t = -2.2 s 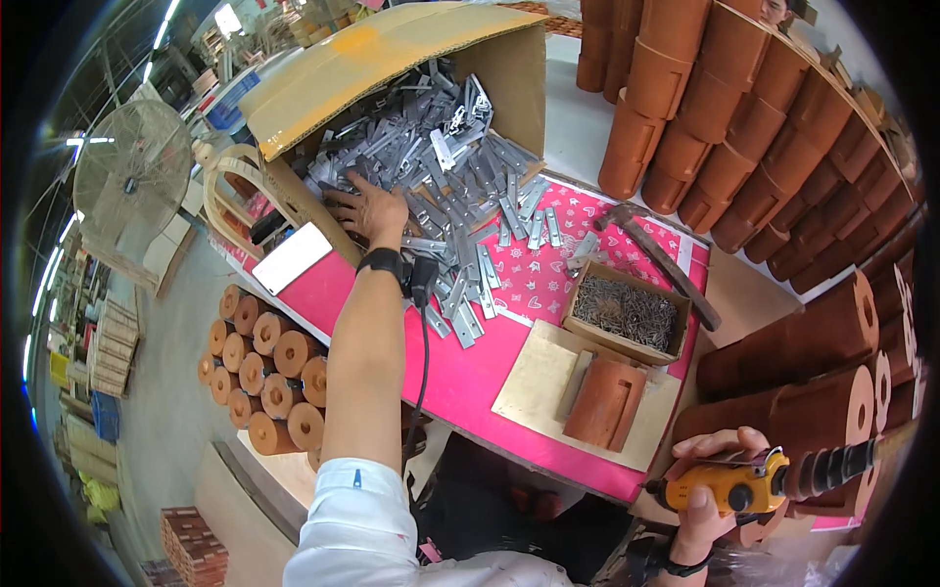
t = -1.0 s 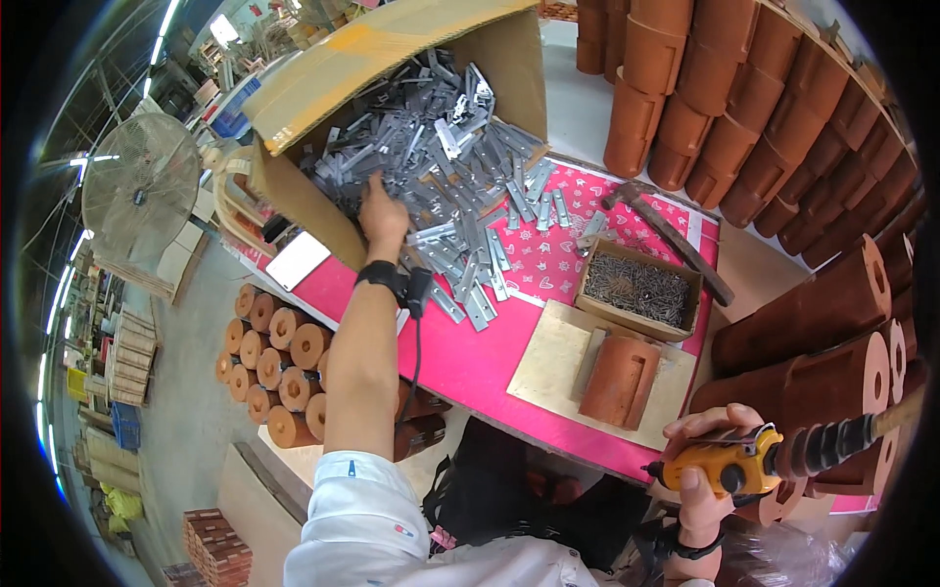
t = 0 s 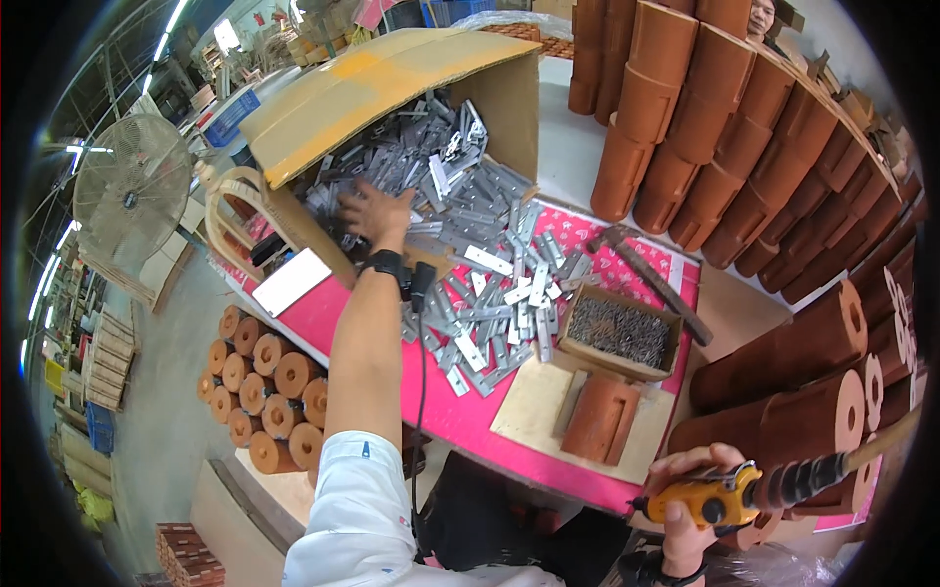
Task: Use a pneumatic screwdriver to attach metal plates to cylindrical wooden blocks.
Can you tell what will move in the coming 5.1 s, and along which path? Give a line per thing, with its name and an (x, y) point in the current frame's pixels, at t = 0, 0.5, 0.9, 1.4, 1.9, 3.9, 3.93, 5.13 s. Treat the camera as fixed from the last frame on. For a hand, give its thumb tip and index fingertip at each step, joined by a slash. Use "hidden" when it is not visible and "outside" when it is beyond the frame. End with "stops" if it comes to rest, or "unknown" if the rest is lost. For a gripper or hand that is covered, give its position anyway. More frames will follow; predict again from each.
yellow pneumatic screwdriver: (720, 497) (730, 490) (729, 489) (718, 499) (725, 494) (713, 519) (709, 521) (711, 512)
bunch of metal plates: (492, 301) (492, 301) (492, 301) (492, 301) (492, 301) (522, 268) (522, 269) (507, 296)
left hand: (410, 192)/(352, 180) (404, 195)/(352, 176) (403, 204)/(362, 163) (401, 221)/(394, 184) (415, 219)/(386, 179) (520, 232)/(509, 208) (521, 235)/(510, 212) (391, 518)/(416, 524)
right hand: (668, 503)/(721, 436) (674, 508)/(722, 436) (682, 501)/(723, 442) (674, 505)/(723, 437) (681, 500)/(731, 435) (651, 524)/(714, 458) (648, 525)/(711, 460) (660, 522)/(715, 452)

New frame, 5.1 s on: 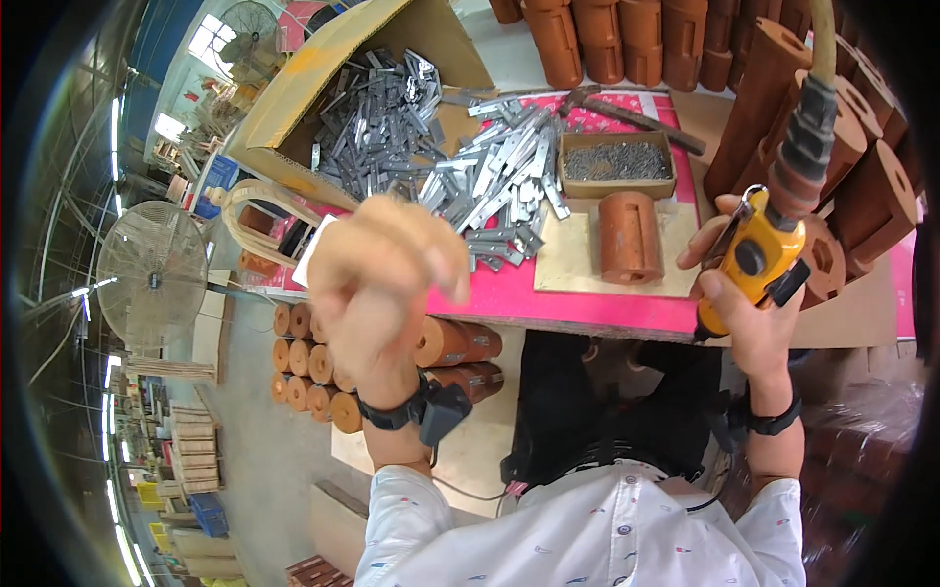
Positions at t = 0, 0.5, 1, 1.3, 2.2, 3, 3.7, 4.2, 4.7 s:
yellow pneumatic screwdriver: (755, 255) (755, 256) (745, 250) (748, 247) (750, 240) (748, 236) (741, 230) (747, 226) (700, 189)
silver metal plate: hidden hidden hidden hidden (494, 221) (633, 239) stops
left hand: (395, 268)/(419, 270) (332, 392)/(362, 364) (498, 230)/(498, 198) (491, 251)/(491, 224) (497, 224)/(491, 212) (624, 277)/(625, 268) (636, 276)/(621, 192) (652, 255)/(622, 182) (738, 219)/(709, 170)
right hand: (706, 280)/(723, 197) (707, 279)/(718, 197) (697, 272)/(712, 197) (700, 271)/(713, 194) (702, 260)/(714, 190) (701, 264)/(712, 190) (691, 256)/(706, 185) (697, 250)/(713, 184) (678, 268)/(691, 202)

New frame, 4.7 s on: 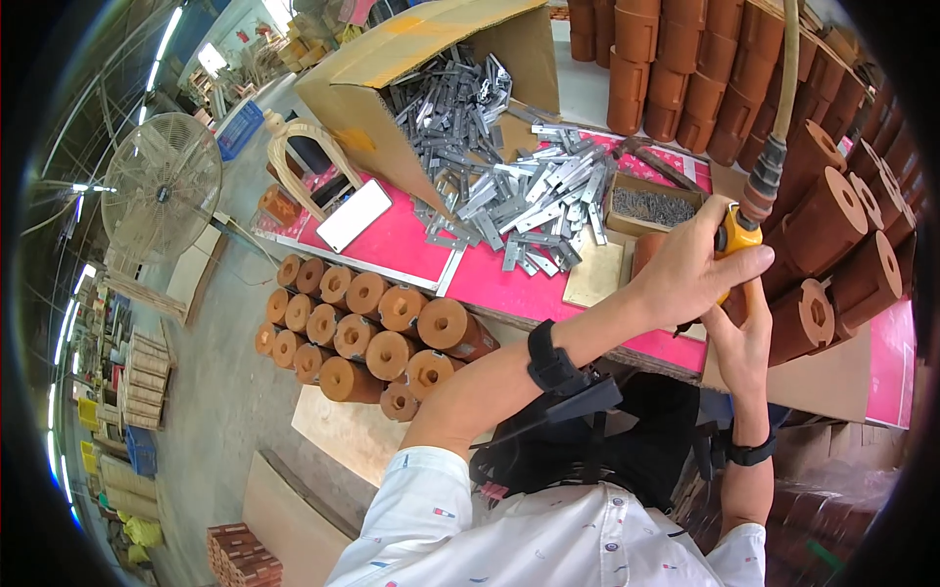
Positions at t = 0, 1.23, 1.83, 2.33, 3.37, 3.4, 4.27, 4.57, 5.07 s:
yellow pneumatic screwdriver: (737, 239) (685, 191) (625, 175) (641, 180) (700, 181) (703, 181) (759, 195) (774, 239) (740, 248)
left hand: (768, 261)/(748, 226) (703, 188)/(697, 163) (639, 184)/(613, 150) (662, 185)/(649, 156) (731, 181)/(708, 169) (732, 183)/(709, 171) (632, 181)/(630, 169) (633, 214)/(642, 203) (625, 209)/(629, 211)
right hand: (703, 301)/(723, 251) (611, 430)/(605, 428) (646, 368)/(641, 362) (626, 365)/(618, 357) (712, 259)/(749, 200) (706, 254)/(742, 196) (713, 211)/(728, 182) (730, 253)/(747, 205) (707, 260)/(731, 217)

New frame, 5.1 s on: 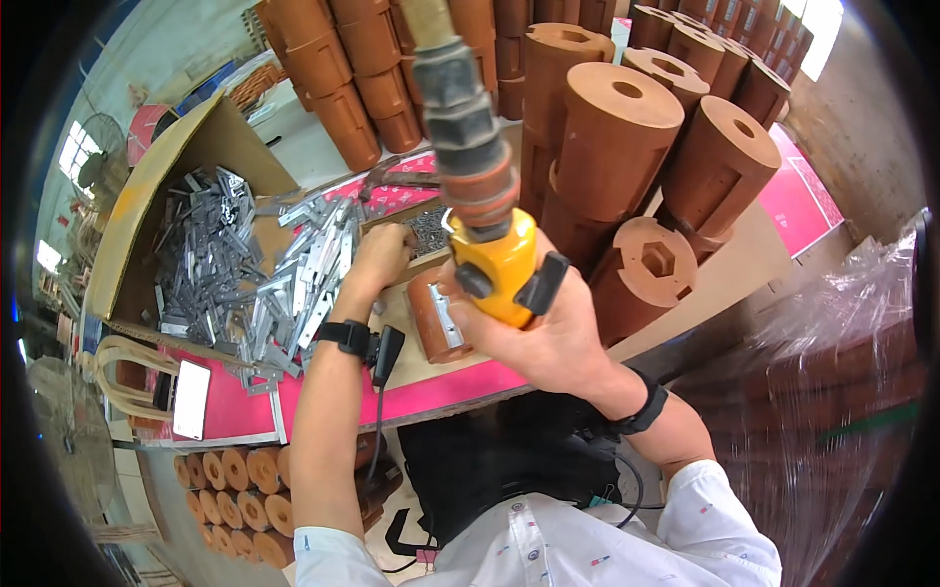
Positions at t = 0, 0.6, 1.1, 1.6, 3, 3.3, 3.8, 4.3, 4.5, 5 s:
yellow pneumatic screwdriver: (495, 267) (499, 198) (471, 141) (483, 154) (419, 154) (416, 156) (413, 163) (421, 178) (429, 177) (435, 180)
small screw: hidden (420, 278) (451, 302) (459, 300) (445, 288) (447, 291) (444, 295) hidden hidden hidden
left hand: (410, 242)/(416, 240) (413, 282)/(420, 271) (453, 304)/(450, 274) (471, 302)/(467, 273) (446, 297)/(438, 269) (444, 297)/(437, 273) (440, 298)/(436, 276) (479, 352)/(429, 259) stops
right hand: (453, 314)/(462, 236) (446, 248)/(451, 208) (412, 184)/(416, 149) (431, 176)/(433, 155) (371, 200)/(396, 151) (371, 204)/(400, 149) (372, 213)/(399, 156) (375, 231)/(396, 163) (379, 233)/(398, 167) (388, 233)/(403, 179)

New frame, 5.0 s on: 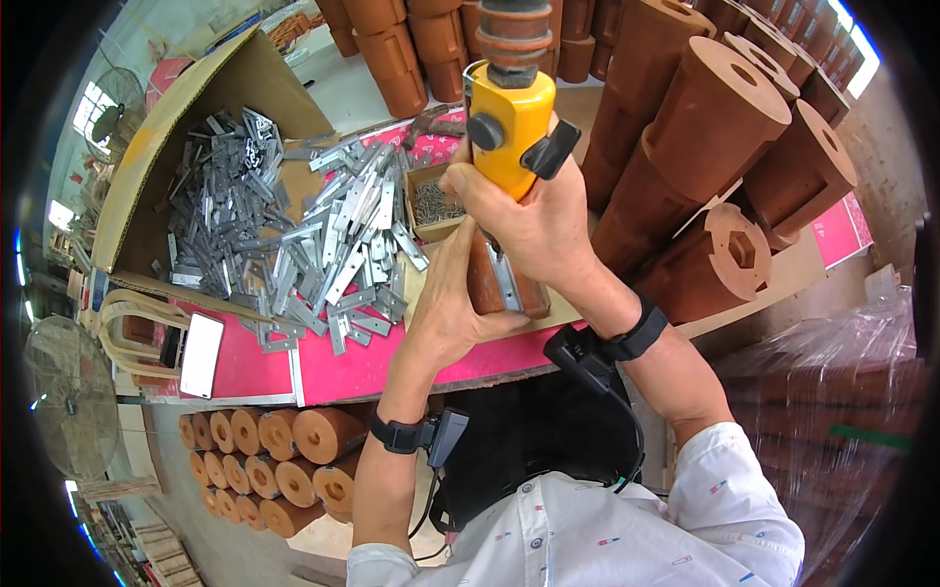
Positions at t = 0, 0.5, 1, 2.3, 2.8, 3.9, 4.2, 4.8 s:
yellow pneumatic screwdriver: (510, 129) (516, 117) (585, 120) (560, 115) (550, 119) (501, 134) (504, 137) (504, 141)
left hand: (523, 322)/(475, 212) (442, 219)/(441, 202) (451, 198)/(453, 193) (494, 299)/(493, 281) (505, 300)/(498, 262) (495, 294)/(490, 267) stops
right hand: (450, 183)/(470, 125) (459, 162)/(482, 106) (522, 157)/(529, 115) (473, 182)/(503, 136) (468, 181)/(498, 137) (444, 202)/(476, 125) (446, 205)/(478, 127) (447, 212)/(479, 126)

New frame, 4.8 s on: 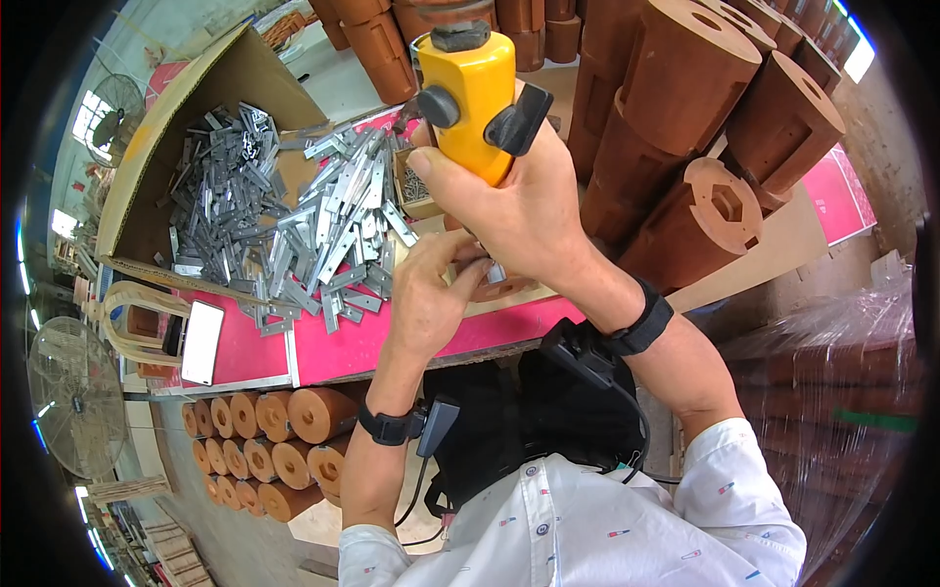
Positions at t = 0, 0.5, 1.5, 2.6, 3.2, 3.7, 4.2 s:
yellow pneumatic screwdriver: (468, 104) (473, 115) (489, 122) hidden hidden hidden hidden
left hand: (483, 273)/(475, 238) (510, 301)/(477, 209) (511, 297)/(472, 201) (557, 151)/(541, 88) (731, 221)/(719, 128) (765, 252)/(753, 136) (757, 229)/(738, 127)
right hand: (414, 173)/(446, 94) (414, 185)/(441, 104) (428, 190)/(457, 97) (589, 182)/(620, 126) (701, 223)/(739, 171) (717, 229)/(743, 180) (684, 242)/(739, 158)

